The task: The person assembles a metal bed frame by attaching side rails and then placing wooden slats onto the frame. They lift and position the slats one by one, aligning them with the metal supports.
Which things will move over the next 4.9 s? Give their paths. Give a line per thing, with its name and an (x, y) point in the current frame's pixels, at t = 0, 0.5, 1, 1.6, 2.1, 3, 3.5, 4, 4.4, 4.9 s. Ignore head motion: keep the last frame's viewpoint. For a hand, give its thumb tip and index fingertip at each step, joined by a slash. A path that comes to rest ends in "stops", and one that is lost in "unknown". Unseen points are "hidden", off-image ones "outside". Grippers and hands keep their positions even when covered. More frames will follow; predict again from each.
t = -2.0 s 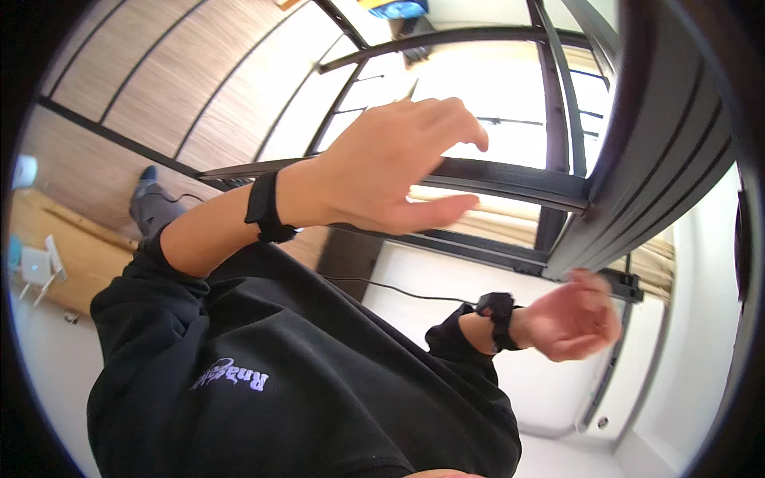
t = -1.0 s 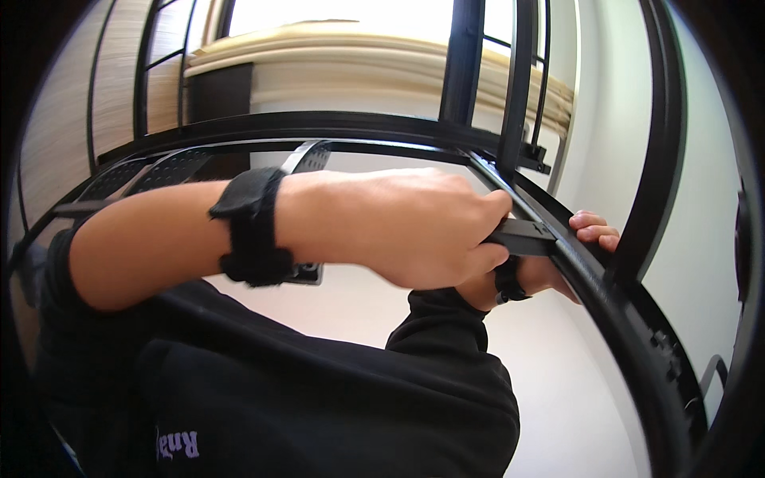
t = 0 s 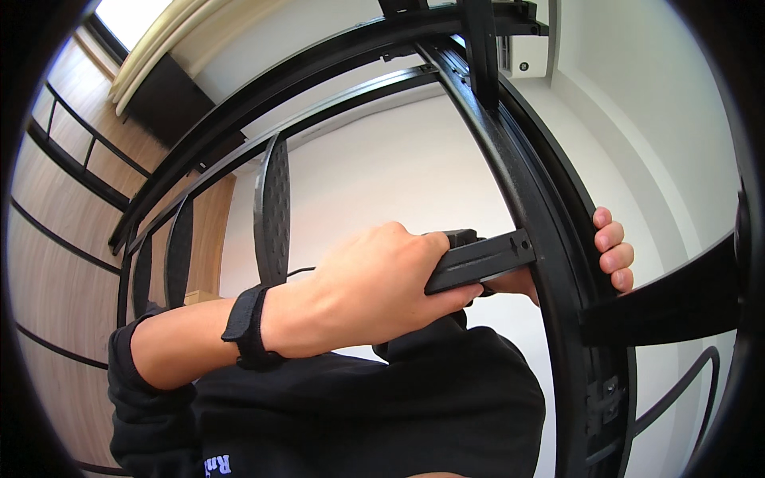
black metal bunk ladder: (273, 213) (273, 218) (273, 243) (282, 264) (281, 267) (279, 253) (266, 249) (264, 215) (262, 215) (266, 223)
left hand: (465, 294)/(425, 277) (436, 299)/(412, 284) (418, 107)/(388, 76) (442, 99)/(403, 91) (442, 100)/(406, 93) (391, 104)/(381, 102) (400, 102)/(386, 71) (453, 299)/(403, 267) (448, 300)/(402, 272) (384, 276)/(379, 256)
right hand: (504, 330)/(607, 269) (557, 348)/(602, 284) (576, 310)/(618, 260) (446, 163)/(548, 113) (451, 126)/(537, 119) (444, 123)/(526, 115) (441, 140)/(529, 117) (533, 243)/(591, 199) (539, 210)/(577, 202) (514, 203)/(571, 211)

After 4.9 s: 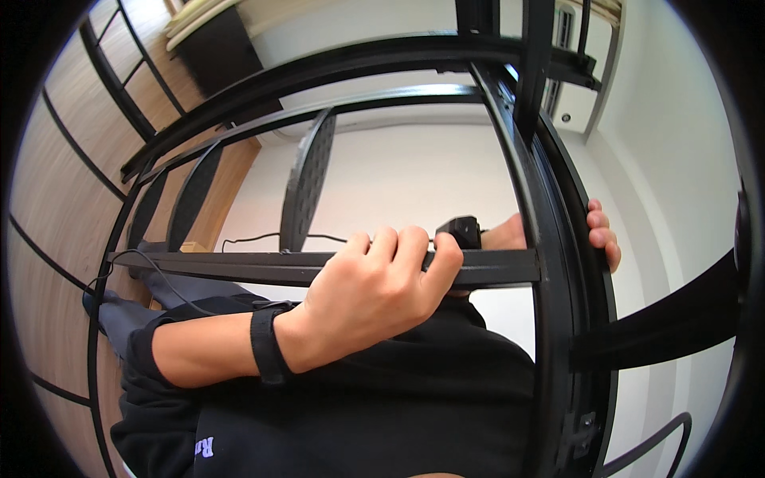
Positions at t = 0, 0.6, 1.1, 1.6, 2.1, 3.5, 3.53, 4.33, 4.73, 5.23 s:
black metal bunk ladder: (308, 182) (179, 210) (321, 100) (323, 51) (328, 69) stops
left hand: (423, 260)/(426, 238) (458, 232)/(446, 215) (483, 110)/(480, 74) (402, 28)/(378, 24) (395, 142)/(408, 205) (545, 60)/(559, 46) (543, 60)/(558, 46) (586, 78)/(573, 51) (580, 91)/(567, 64) (544, 75)/(560, 76)
right hand: (564, 218)/(603, 240) (619, 251)/(650, 221) (609, 110)/(618, 115) (490, 30)/(502, 29) (427, 24)/outside (477, 59)/(502, 47) (480, 57)/(504, 47) (559, 46)/(528, 37) (533, 51)/(513, 40) (532, 47)/(518, 42)

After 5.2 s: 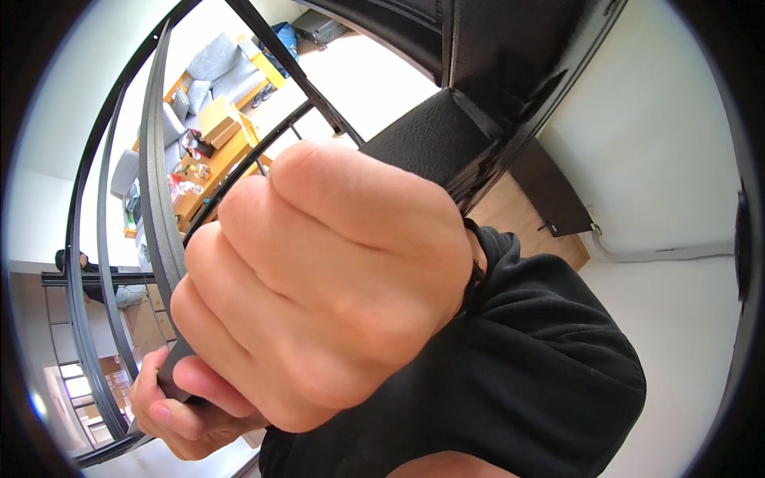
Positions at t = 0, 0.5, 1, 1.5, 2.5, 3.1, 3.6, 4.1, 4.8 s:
left hand: (183, 373)/(156, 367) (143, 369)/(158, 326) (137, 352)/(146, 308) (161, 311)/(144, 305) (173, 306)/(165, 323) (139, 318)/(158, 320) (140, 408)/(122, 407) (134, 384)/(144, 386) (135, 406)/(135, 386)
right hand: (190, 290)/(228, 270) (189, 271)/(257, 244) (236, 247)/(210, 244) (257, 211)/(259, 200) (201, 182)/(254, 116) (169, 182)/(240, 142) (184, 451)/(169, 393) (135, 399)/(138, 361) (199, 358)/(171, 336)

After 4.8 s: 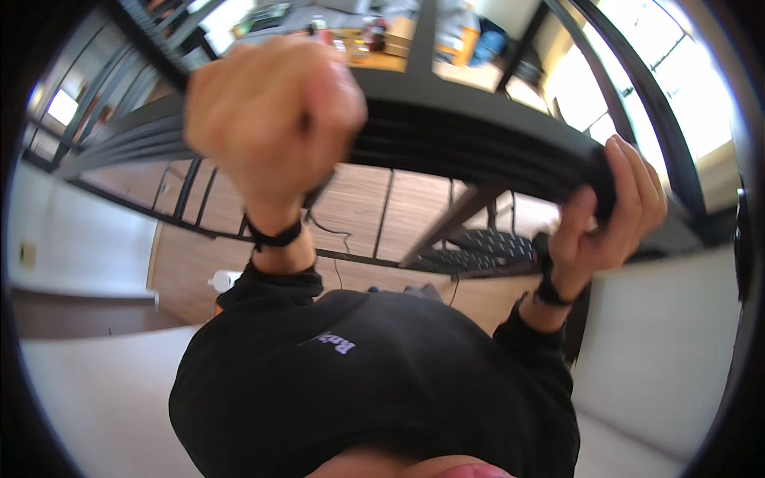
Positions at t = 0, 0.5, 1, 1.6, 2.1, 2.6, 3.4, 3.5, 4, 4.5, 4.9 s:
left hand: (321, 71)/(332, 67) (465, 207)/(457, 192) (446, 178)/(434, 207) (430, 184)/(421, 203) (426, 183)/(418, 200) (457, 236)/(427, 246) (527, 225)/(506, 189) (526, 230)/(509, 197) (430, 269)/(434, 265) (428, 264)/(431, 257) (462, 252)/(462, 250)
right hand: (591, 193)/(611, 158) (605, 223)/(608, 218) (595, 209)/(590, 227) (577, 213)/(574, 229) (572, 219)/(570, 234) (630, 252)/(637, 249) (557, 253)/(544, 222) (556, 250)/(543, 222) (525, 255)/(527, 249) (523, 256)/(527, 254) (540, 262)/(539, 258)

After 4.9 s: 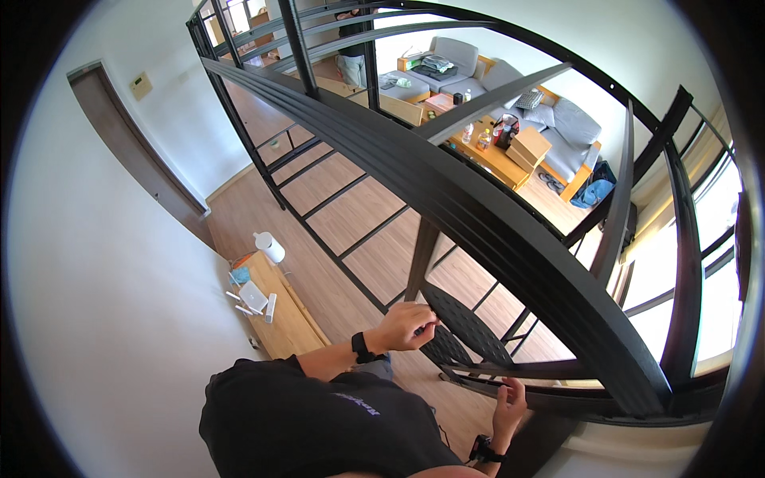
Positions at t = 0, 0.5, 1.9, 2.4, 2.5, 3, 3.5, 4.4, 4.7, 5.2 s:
left hand: (433, 325)/(434, 323) (507, 407)/(516, 406) (528, 395)/(520, 376) (529, 414)/(512, 390) (540, 418)/(516, 392) (517, 392)/(491, 412) (558, 295)/(544, 294) (633, 219)/(630, 220) (632, 206)/(630, 206) (609, 168)/(606, 168)
right hand: (503, 387)/(505, 384) (540, 437)/(537, 434) (583, 402)/(579, 400) (590, 356)/(586, 355) (594, 347)/(590, 346) (630, 303)/(627, 303) (643, 273)/(640, 272) (649, 213)/(647, 214) (638, 192)/(636, 193) (615, 155)/(613, 156)

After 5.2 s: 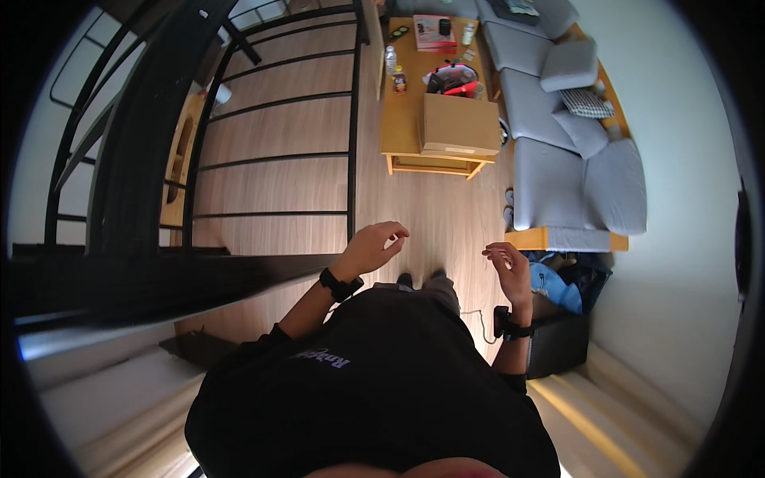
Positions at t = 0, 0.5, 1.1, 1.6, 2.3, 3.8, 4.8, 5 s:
large light wooden bed board: (373, 50) (373, 50) (373, 50) (368, 81) (370, 53) (363, 69) (357, 102) (356, 106)
left hand: (402, 242)/(405, 236) (388, 157)/(385, 152) (377, 110)/(363, 110) (371, 93)/(363, 98) (363, 99)/(361, 102) (339, 134)/(335, 138) (344, 157)/(336, 168) (347, 165)/(338, 177)
right hand: (493, 251)/(489, 248) (487, 153)/(483, 156) (484, 153)/(480, 156) (457, 151)/(454, 157) (464, 143)/(461, 146) (481, 136)/(475, 138) (397, 197)/(395, 198) (378, 213)/(381, 217)

